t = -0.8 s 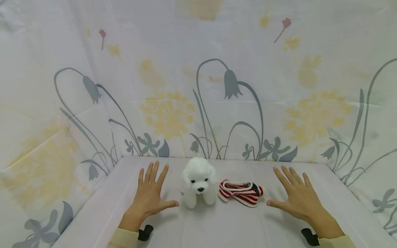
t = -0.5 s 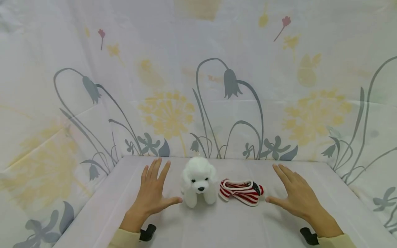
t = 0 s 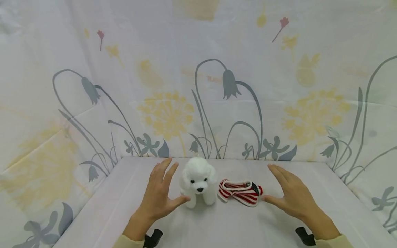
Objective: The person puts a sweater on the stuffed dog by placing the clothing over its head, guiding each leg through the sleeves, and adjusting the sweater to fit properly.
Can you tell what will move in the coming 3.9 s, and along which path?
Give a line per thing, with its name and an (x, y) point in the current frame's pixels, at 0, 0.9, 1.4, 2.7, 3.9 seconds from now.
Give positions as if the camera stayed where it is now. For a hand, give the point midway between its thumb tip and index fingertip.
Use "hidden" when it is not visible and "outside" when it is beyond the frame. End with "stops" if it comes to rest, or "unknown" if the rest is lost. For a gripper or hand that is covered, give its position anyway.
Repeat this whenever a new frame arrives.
red and white striped sweater: (240, 192) (240, 192) (240, 192) (242, 194) (250, 203)
left hand: (185, 180) (230, 181) (250, 183) (234, 192) (239, 189)
right hand: (266, 181) (255, 173) (258, 174) (249, 188) (255, 191)

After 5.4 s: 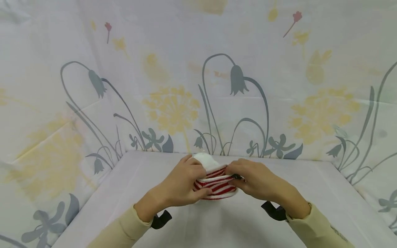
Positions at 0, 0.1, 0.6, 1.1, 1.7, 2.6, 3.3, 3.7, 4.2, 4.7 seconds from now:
white stuffed dog: (205, 164) (205, 164) (205, 164) (205, 164) (204, 182) (204, 181) (218, 185) (227, 182) stops
red and white striped sweater: (216, 185) (212, 175) (204, 161) (203, 161) (204, 160) (206, 169) (216, 168) (227, 167) (226, 171) (226, 174)
left hand: (206, 187) (203, 179) (197, 168) (197, 163) (204, 166) (198, 176) (210, 173) (219, 171) (225, 177) (226, 178)
right hand: (230, 180) (228, 175) (217, 165) (213, 166) (211, 169) (213, 171) (225, 174) (234, 171) (230, 175) (230, 179)

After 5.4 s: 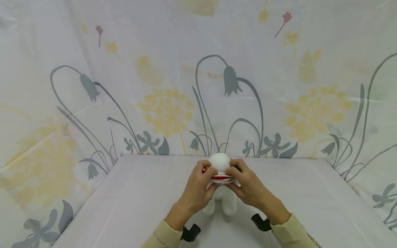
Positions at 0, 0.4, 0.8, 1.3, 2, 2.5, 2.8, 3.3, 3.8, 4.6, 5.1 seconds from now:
red and white striped sweater: (221, 178) (219, 178) (219, 177) (219, 175) (217, 179) (221, 180) (224, 181) (221, 181) (218, 177) (219, 179) (213, 180)
right hand: (226, 179) (224, 178) (225, 178) (225, 177) (224, 180) (225, 181) (226, 179) (227, 176) (225, 176) (225, 176) (225, 170)

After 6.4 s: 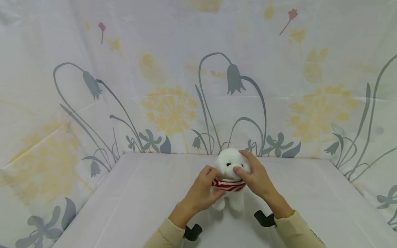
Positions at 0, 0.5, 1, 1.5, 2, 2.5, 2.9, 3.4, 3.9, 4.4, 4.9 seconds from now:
white stuffed dog: (230, 178) (228, 175) (224, 170) (224, 170) (224, 170) (224, 168) (225, 167) (226, 166) (221, 203) (223, 205) (222, 206)
red and white striped sweater: (228, 185) (225, 178) (221, 174) (218, 171) (219, 171) (221, 173) (220, 175) (220, 174) (221, 178) (223, 182) (222, 186)
left hand: (224, 183) (221, 177) (220, 176) (216, 176) (217, 176) (225, 182) (223, 181) (218, 180) (221, 183) (224, 184) (222, 190)
right hand: (238, 159) (237, 161) (226, 178) (226, 175) (226, 177) (227, 177) (227, 178) (226, 177) (222, 177) (224, 189) (224, 192)

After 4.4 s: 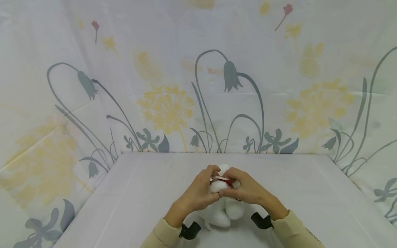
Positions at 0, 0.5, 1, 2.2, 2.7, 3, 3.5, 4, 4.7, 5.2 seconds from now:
red and white striped sweater: (221, 180) (221, 184) (223, 188) (222, 177) (222, 179) (221, 179) (219, 180) (222, 183) (225, 182) (225, 186)
left hand: (222, 182) (220, 188) (220, 189) (219, 179) (216, 178) (217, 177) (218, 178) (217, 179) (220, 180) (216, 184)
right hand: (222, 187) (222, 190) (223, 194) (223, 179) (224, 180) (224, 180) (224, 177) (224, 175) (226, 176) (228, 175)

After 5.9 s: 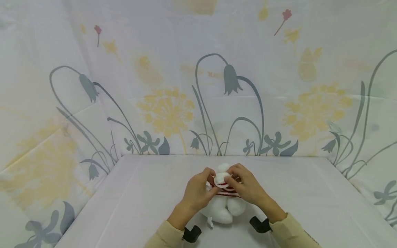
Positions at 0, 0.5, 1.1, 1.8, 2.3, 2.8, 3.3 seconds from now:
white stuffed dog: (222, 200) (222, 199) (220, 200) (219, 199) (212, 191) stops
red and white striped sweater: (225, 191) (225, 191) (224, 193) (221, 191) (214, 178) (216, 175) (219, 176)
left hand: (218, 181) (217, 183) (213, 186) (217, 180) (203, 170) (209, 177) (216, 181)

